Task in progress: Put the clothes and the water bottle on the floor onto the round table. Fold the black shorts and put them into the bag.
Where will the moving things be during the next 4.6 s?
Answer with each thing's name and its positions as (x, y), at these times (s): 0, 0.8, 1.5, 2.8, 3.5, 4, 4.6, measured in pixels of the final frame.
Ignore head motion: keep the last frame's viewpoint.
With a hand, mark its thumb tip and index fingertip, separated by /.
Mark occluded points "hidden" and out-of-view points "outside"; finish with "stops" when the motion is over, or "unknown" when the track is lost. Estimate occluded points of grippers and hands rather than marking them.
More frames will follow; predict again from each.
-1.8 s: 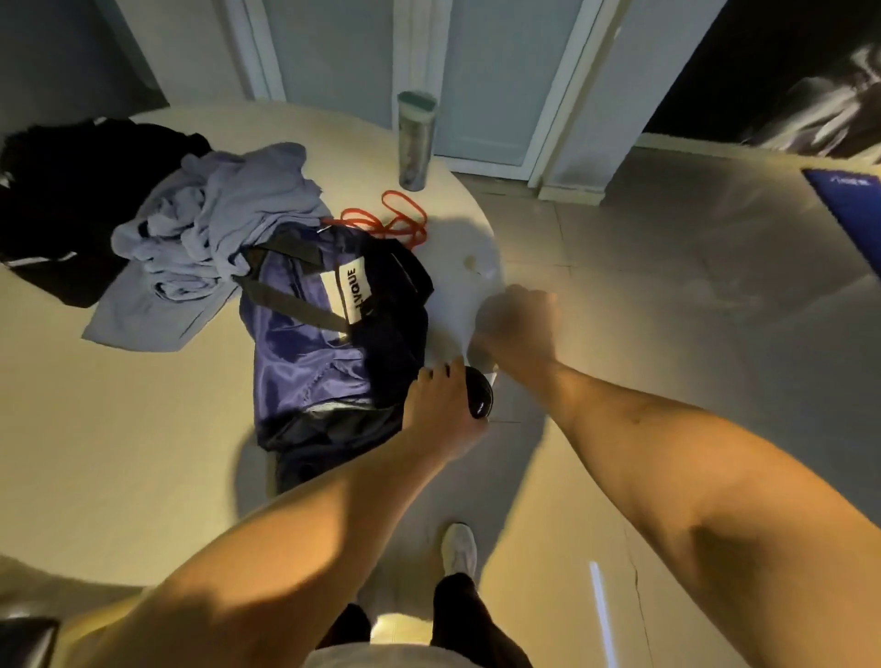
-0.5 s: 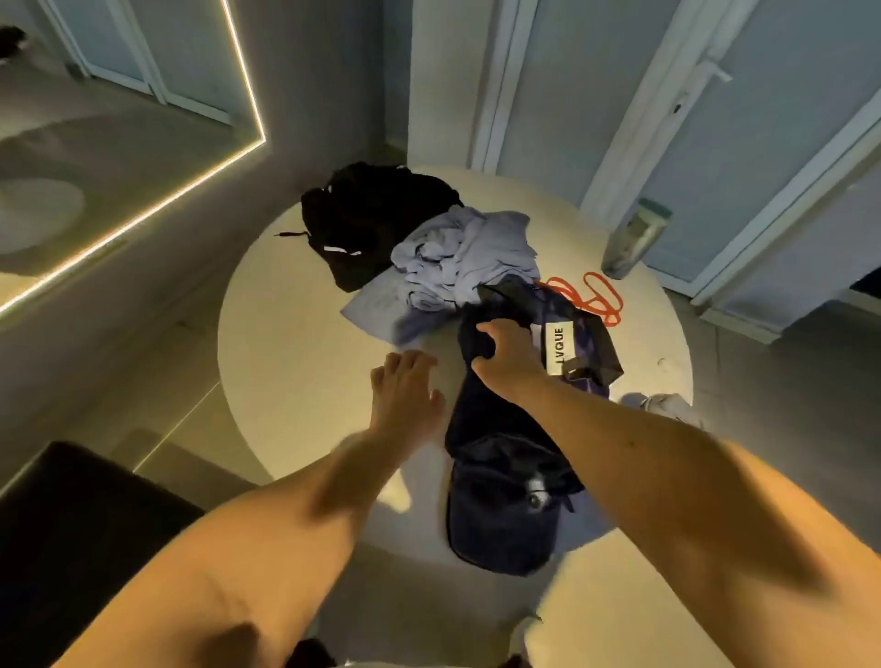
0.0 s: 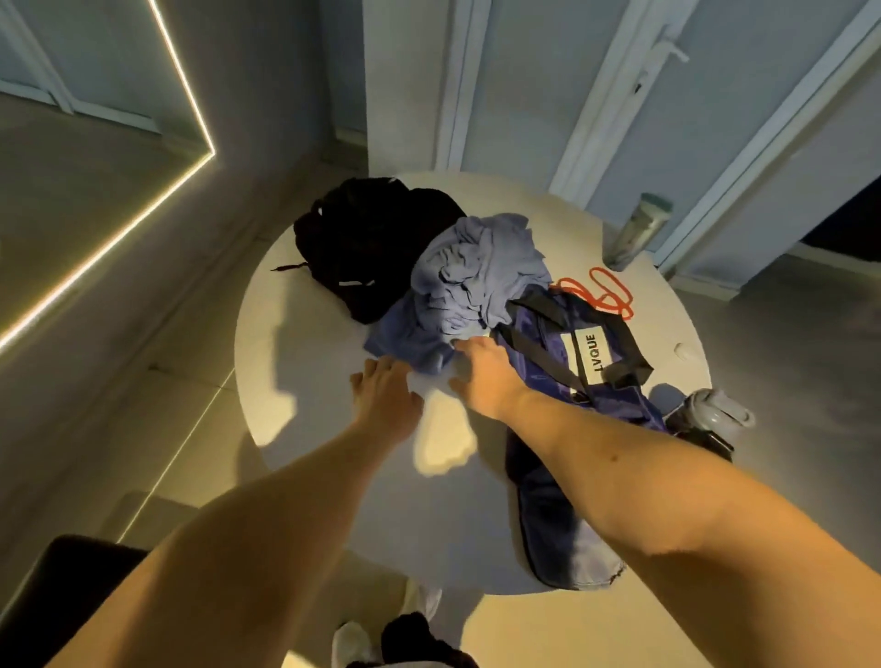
black shorts: (352, 278) (350, 246) (375, 246) (359, 278) (358, 283) (332, 263) (333, 288)
blue-grey garment: (461, 287) (466, 266) (472, 226) (343, 292) stops
crumpled black garment: (385, 220) (385, 220) (386, 166) (109, 280) stops
left hand: (410, 393)/(406, 369) (375, 300)/(363, 249) (413, 267)/(412, 237) (325, 273)/(320, 274) (310, 268)/(320, 250) (315, 166)/(327, 146) (302, 189)/(326, 176)
right hand: (450, 381)/(457, 361) (412, 313)/(445, 279) (439, 265)/(464, 251) (361, 291)/(373, 260) (385, 269)/(381, 265) (337, 228)/(358, 209) (345, 192)/(360, 194)

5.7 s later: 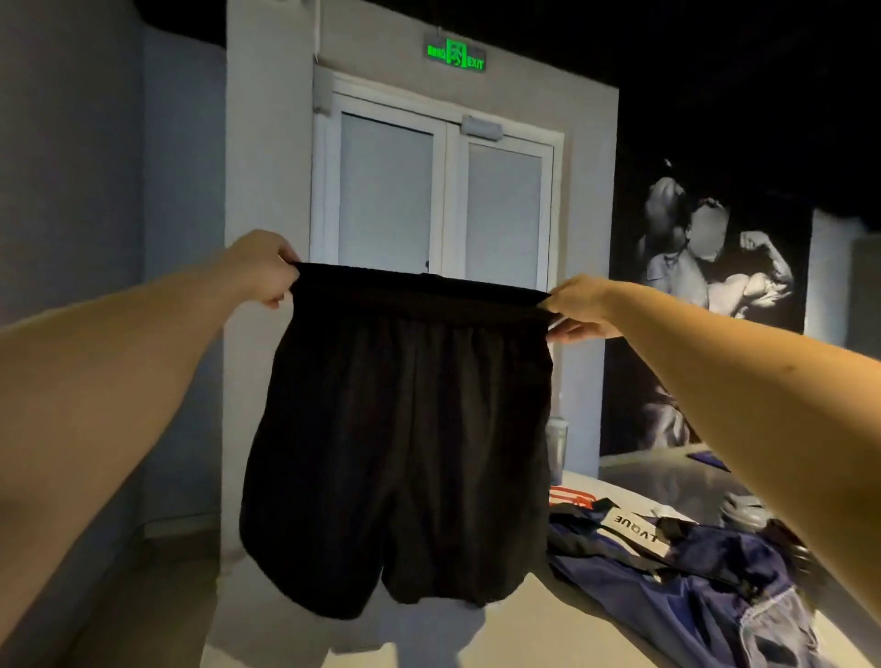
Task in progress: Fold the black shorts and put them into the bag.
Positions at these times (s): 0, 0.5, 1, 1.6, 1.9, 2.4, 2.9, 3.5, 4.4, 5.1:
black shorts: (406, 434) (422, 498) (451, 518) (414, 487) (428, 504) (387, 516) (441, 479) (430, 468) (419, 496) outside
left hand: (289, 277)/(297, 274) (401, 333)/(401, 341) (453, 304)/(439, 309) (391, 303)/(371, 304) (374, 324)/(367, 305) (375, 306)/(379, 295) (356, 331)/(362, 319) (360, 308)/(339, 304) (361, 294)/(352, 282) (402, 484)/(385, 476)
right hand: (543, 313)/(539, 318) (491, 310)/(474, 313) (462, 378)/(458, 375) (529, 376)/(519, 373) (515, 378)/(500, 375) (518, 424)/(509, 433) (512, 308)/(529, 321) (543, 296)/(544, 282) (576, 326)/(573, 324) (554, 495)/(559, 494)

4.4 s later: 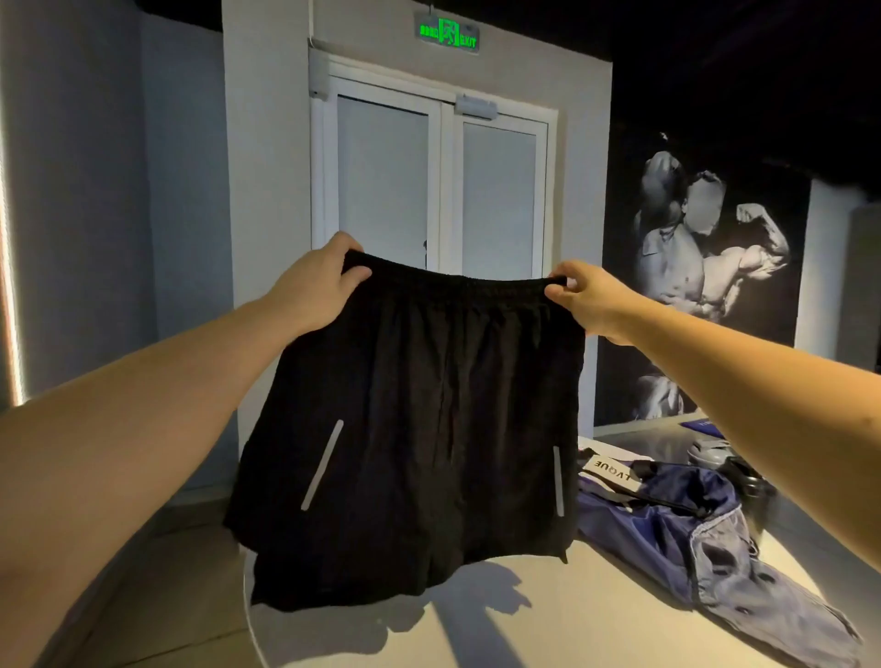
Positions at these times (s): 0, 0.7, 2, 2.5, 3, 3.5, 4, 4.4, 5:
black shorts: (420, 427) (471, 596) (455, 609) (456, 611) (455, 600) (420, 590) (393, 607) (384, 629) (392, 610)
left hand: (369, 265)/(360, 256) (406, 430)/(392, 425) outside/(577, 662) (595, 664)/(586, 658) (581, 639)/(568, 651) (492, 573)/(486, 590) (326, 599)/(318, 588) (366, 593)/(363, 564) (387, 654)/(368, 608)
right hand: (546, 288)/(544, 287) (536, 436)/(541, 437) (584, 610)/(605, 592) (578, 593)/(592, 585) (542, 539)/(557, 554) (510, 480)/(509, 479) (391, 485)/(391, 492) (380, 536)/(381, 525) (417, 599)/(412, 586)

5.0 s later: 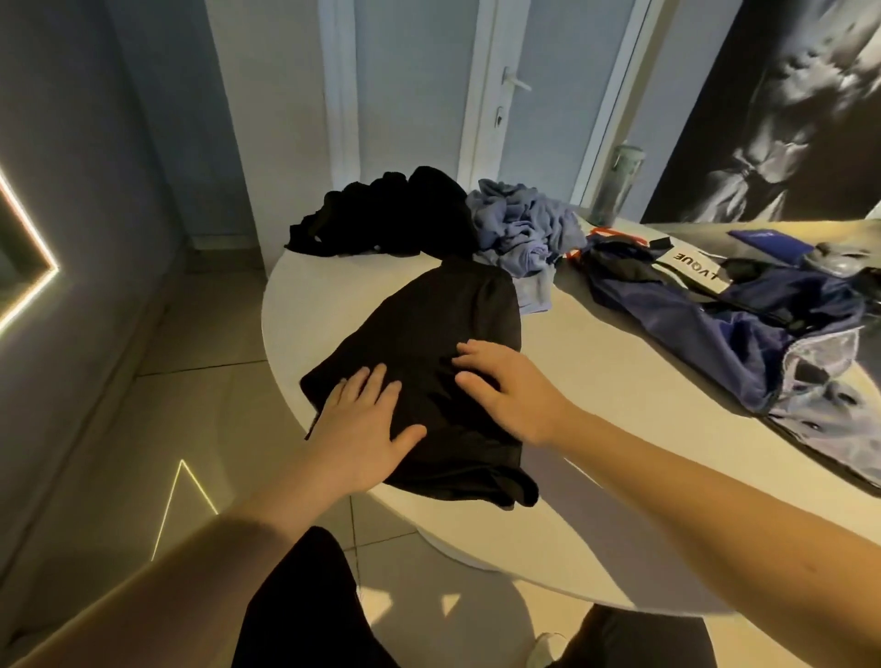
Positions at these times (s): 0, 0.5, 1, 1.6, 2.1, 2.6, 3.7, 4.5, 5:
black shorts: (429, 379) (440, 398) (449, 440) (437, 347) (443, 358) (451, 369) (458, 356) (496, 338) (634, 346)
left hand: (423, 418)/(401, 371) (380, 509)/(413, 429) (357, 530)/(390, 508) (417, 290)/(419, 267) (433, 292)/(440, 267) (453, 335)/(452, 301) (445, 335)/(387, 324) (500, 292)/(476, 295) (646, 260)/(628, 274)
right hand: (459, 373)/(452, 358) (497, 557)/(485, 465) (532, 596)/(508, 529) (538, 307)/(552, 284) (478, 313)/(490, 274) (476, 343)/(480, 314) (499, 347)/(521, 343) (509, 306)/(551, 265) (646, 327)/(655, 285)

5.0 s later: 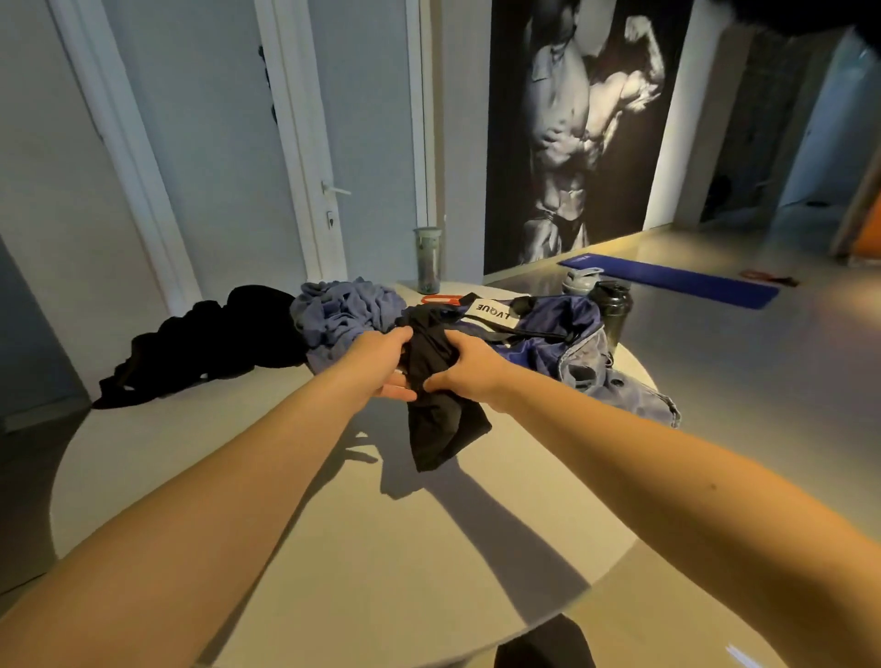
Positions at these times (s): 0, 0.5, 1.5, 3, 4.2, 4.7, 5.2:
black shorts: (440, 399) (562, 354) (541, 385) (473, 359) (459, 364) (427, 334) (428, 372)
navy duffel bag: (544, 342) (504, 352) (466, 422) (508, 473) (493, 479) (497, 449) (500, 456)
left hand: (410, 331)/(410, 344) (471, 348)/(475, 328) (508, 448)/(494, 433) (456, 460)/(448, 468) (418, 386)/(405, 380) (374, 311)/(371, 330) (388, 338)/(377, 348)
right hand: (423, 387)/(427, 348) (558, 344)/(559, 319) (542, 369)/(533, 348) (467, 334)/(475, 327) (477, 372)/(476, 351) (439, 357)/(445, 314) (463, 392)/(449, 377)

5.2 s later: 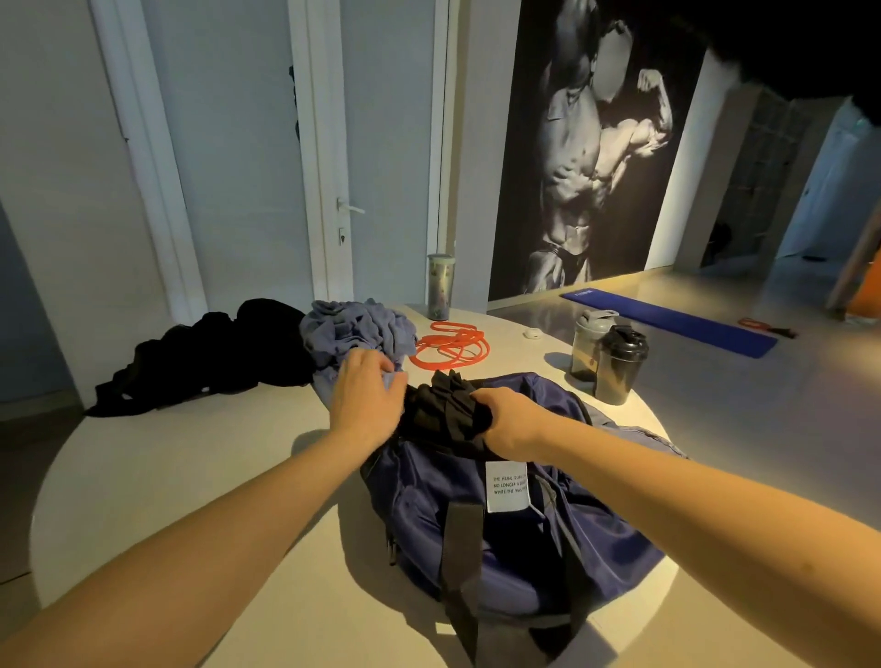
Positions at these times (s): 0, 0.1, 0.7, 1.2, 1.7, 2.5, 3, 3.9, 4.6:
black shorts: (443, 410) (456, 408) (449, 396) (451, 437) (512, 433) (479, 438) (477, 434) (489, 429) (501, 431)
navy duffel bag: (509, 503) (510, 505) (523, 509) (518, 519) (522, 519) (519, 516) (520, 520) (516, 500) (521, 506)
left hand: (405, 371)/(392, 380) (448, 406)/(430, 418) (478, 442)/(459, 440) (477, 509)/(465, 504) (511, 506)/(489, 478) (492, 527)/(461, 513) (456, 407)/(449, 421) (447, 323)/(442, 333) (476, 486)/(441, 478)
right hand: (480, 434)/(464, 417) (479, 433)/(463, 416) (474, 420)/(463, 407) (483, 459)/(462, 427) (530, 457)/(520, 432) (525, 437)/(528, 443) (463, 441)/(455, 438) (451, 446)/(445, 446) (542, 469)/(542, 457)

